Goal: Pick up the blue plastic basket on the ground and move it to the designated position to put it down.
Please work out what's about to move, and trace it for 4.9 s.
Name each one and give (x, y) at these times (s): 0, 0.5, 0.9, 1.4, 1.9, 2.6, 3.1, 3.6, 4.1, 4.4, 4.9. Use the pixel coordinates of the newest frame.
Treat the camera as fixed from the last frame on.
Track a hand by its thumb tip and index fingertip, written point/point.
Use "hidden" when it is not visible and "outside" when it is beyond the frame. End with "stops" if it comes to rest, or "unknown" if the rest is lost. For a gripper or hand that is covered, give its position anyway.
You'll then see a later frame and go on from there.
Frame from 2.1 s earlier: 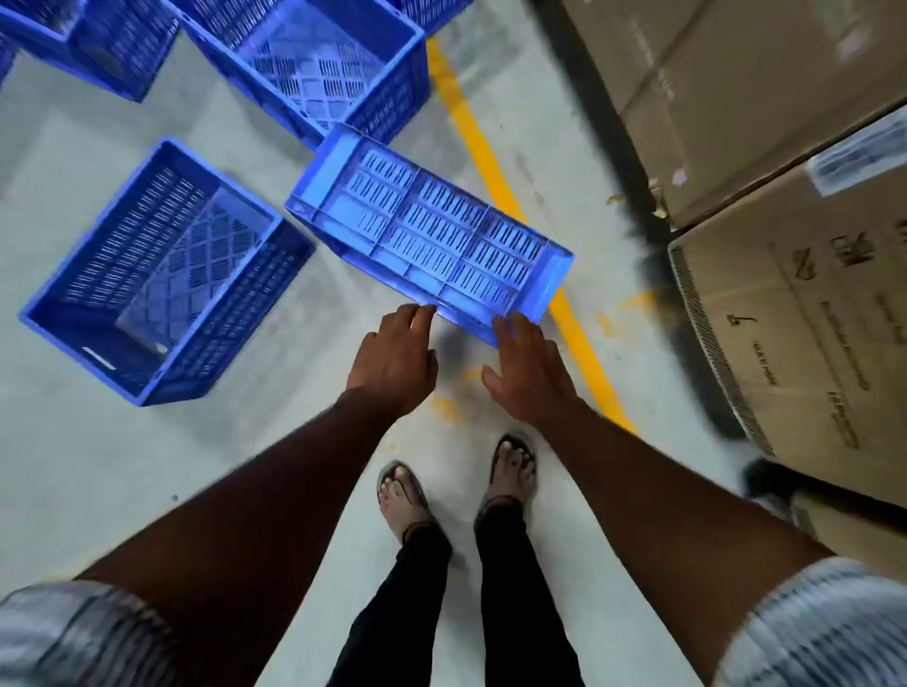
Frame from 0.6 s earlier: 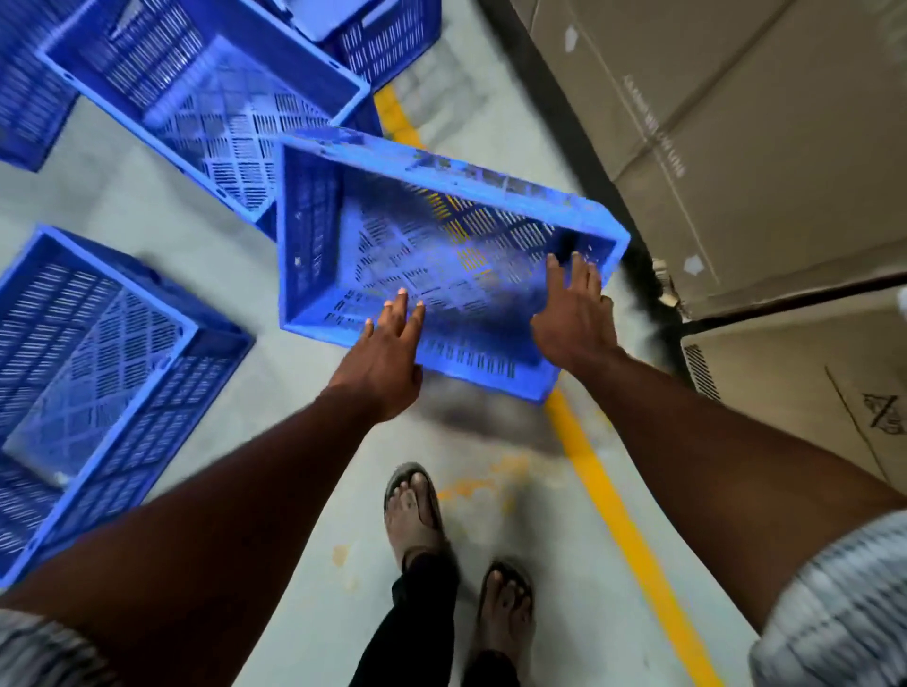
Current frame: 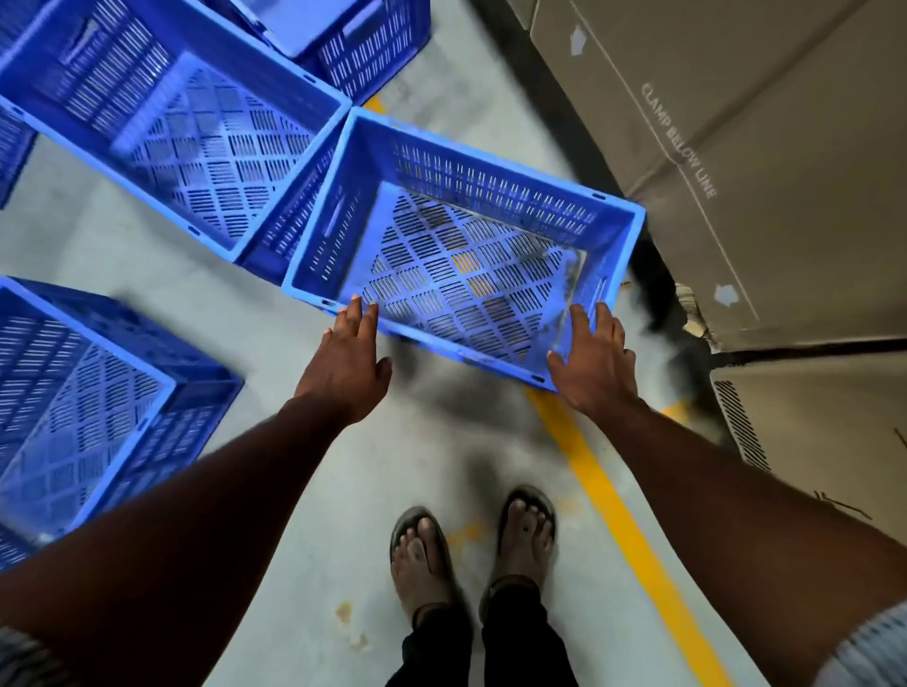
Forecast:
blue slotted plastic basket: (462, 255) (470, 259) (476, 283) (476, 347) (468, 368) (375, 466) outside outside hidden hidden hidden
left hand: (386, 355)/(367, 299) (361, 247)/(324, 200) (341, 269)/(309, 226) (341, 331)/(321, 329) (313, 340)/(298, 360) (72, 488)/(63, 523) outside outside unknown
right hand: (553, 351)/(578, 307) (578, 291)/(609, 243) (597, 319)/(615, 254) (616, 359)/(630, 350) (618, 350)/(630, 354) (633, 331)/(672, 332) (463, 420)/(520, 407) outside unknown

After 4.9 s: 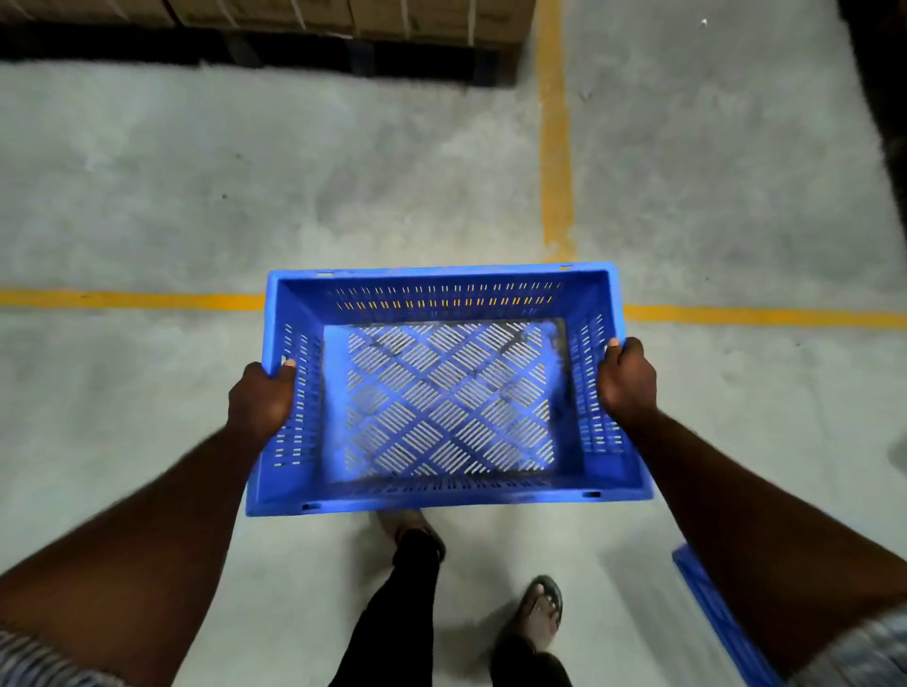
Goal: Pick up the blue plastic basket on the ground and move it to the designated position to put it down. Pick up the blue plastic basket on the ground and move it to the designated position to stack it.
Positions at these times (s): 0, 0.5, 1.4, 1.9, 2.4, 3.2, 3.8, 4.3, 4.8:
blue slotted plastic basket: (446, 391) (387, 282) (380, 167) (392, 176) (416, 187) (419, 192) (413, 169) stops
left hand: (290, 359)/(273, 381) (207, 205)/(189, 230) (251, 46)/(240, 70) unknown
right hand: (618, 340)/(616, 356) (504, 172)/(510, 192) (458, 43)/(468, 43) (464, 88)/(471, 92) (472, 121)/(474, 115) (471, 131)/(481, 128) (445, 88)/(454, 88) (440, 85)/(453, 77) (461, 192)/(476, 173)

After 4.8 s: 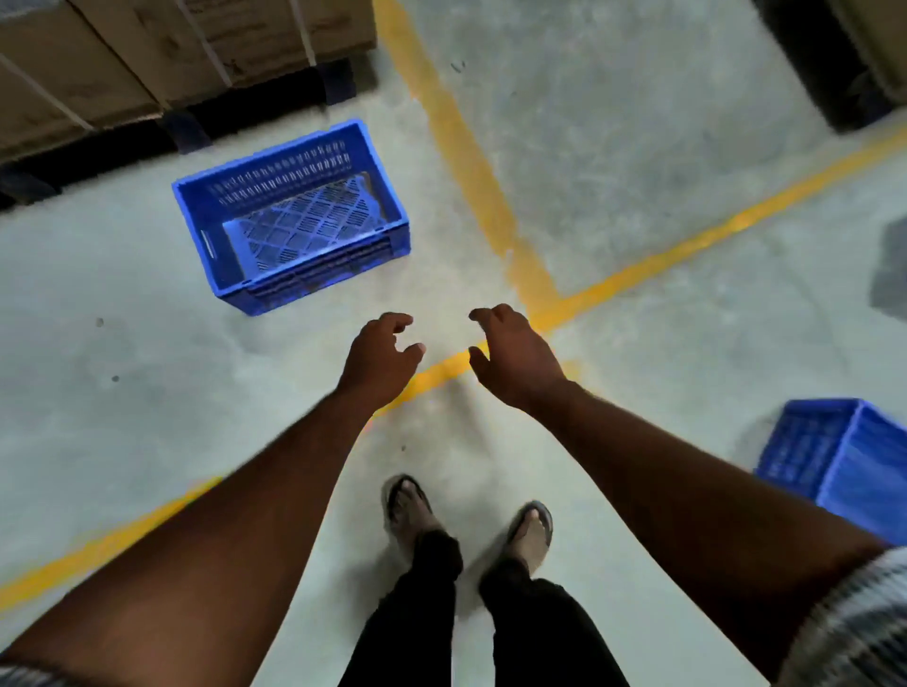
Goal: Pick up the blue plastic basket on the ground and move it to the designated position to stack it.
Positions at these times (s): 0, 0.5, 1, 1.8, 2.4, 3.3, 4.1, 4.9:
blue slotted plastic basket: (843, 467) (843, 467) (843, 467) (843, 467) (843, 467) (850, 491) (853, 495) outside
left hand: (421, 347)/(410, 322) (773, 597)/(762, 552) outside outside outside (845, 462)/(829, 441) (862, 460)/(839, 449) outside
right hand: (476, 347)/(476, 310) (834, 603)/(842, 558) outside outside outside outside outside outside

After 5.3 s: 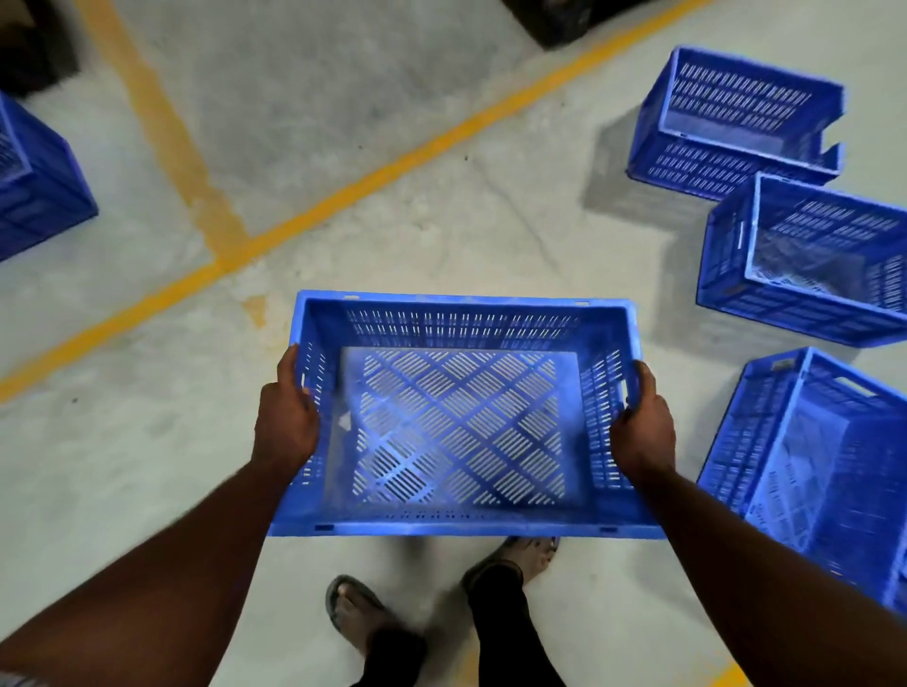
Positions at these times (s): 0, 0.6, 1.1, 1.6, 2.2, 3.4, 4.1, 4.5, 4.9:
blue slotted plastic basket: (465, 419) (203, 436) (7, 387) outside outside outside outside outside outside
left hand: (301, 395)/(291, 347) outside outside outside outside outside outside outside outside
right hand: (630, 418)/(639, 363) (379, 381)/(374, 318) (163, 284)/(148, 238) outside outside outside outside outside outside

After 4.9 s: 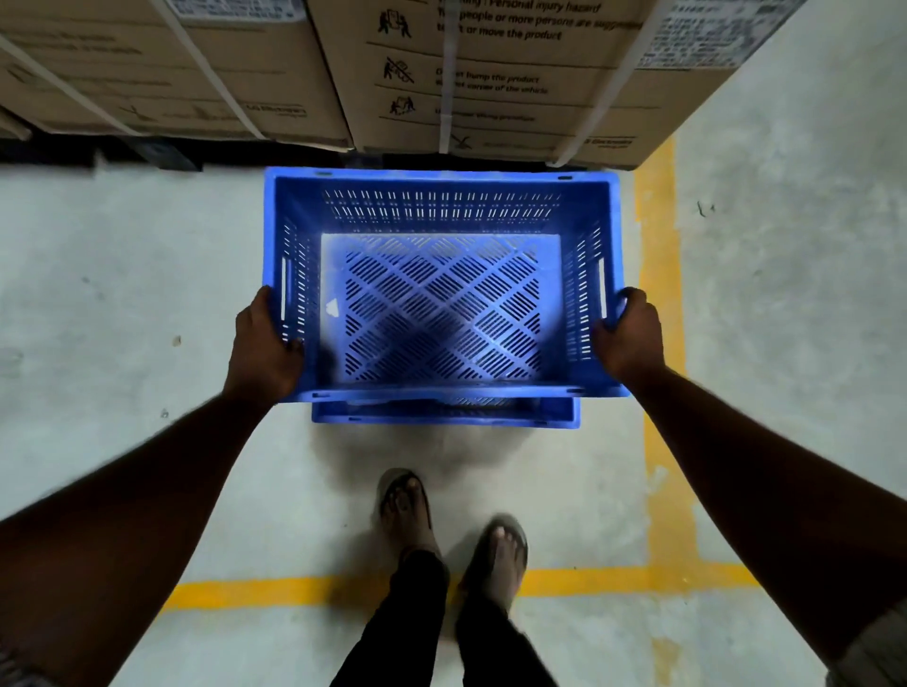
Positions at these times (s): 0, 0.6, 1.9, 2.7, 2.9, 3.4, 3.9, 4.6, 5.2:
blue slotted plastic basket: (444, 288) (451, 319) (448, 329) (453, 346) (453, 328) (452, 345) (460, 358) (459, 383) (453, 384)
left hand: (295, 346)/(275, 305) (300, 365)/(265, 336) (298, 373)/(294, 334) (296, 383)/(292, 349) (292, 349)/(283, 314) (280, 378)/(269, 340) (293, 412)/(301, 389) (291, 439)/(283, 412) (286, 414)/(260, 391)
right hand: (601, 326)/(624, 297) (606, 345)/(630, 317) (619, 357)/(635, 313) (618, 372)/(636, 331) (622, 382)/(629, 341) (613, 377)/(635, 334) (622, 366)/(638, 322) (623, 388)/(638, 345) (617, 412)/(635, 368)

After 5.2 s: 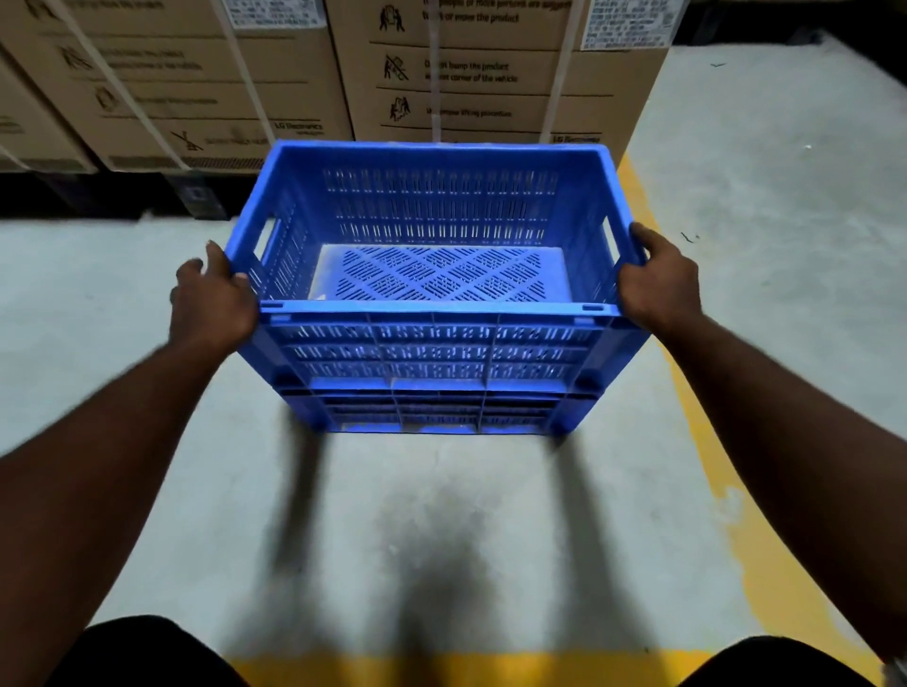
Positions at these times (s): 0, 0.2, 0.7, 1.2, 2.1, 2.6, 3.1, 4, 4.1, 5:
left hand: (242, 276)/(220, 258) (260, 265)/(223, 249) (363, 338)/(349, 304) (358, 324)/(348, 311) (364, 329)/(349, 313) (370, 342)/(361, 296) (422, 482)/(412, 347) unknown
right hand: (634, 268)/(643, 222) (636, 256)/(643, 222) (537, 335)/(530, 298) (521, 323)/(535, 303) (508, 327)/(527, 306) (517, 337)/(535, 301) (656, 484)/(658, 388) unknown

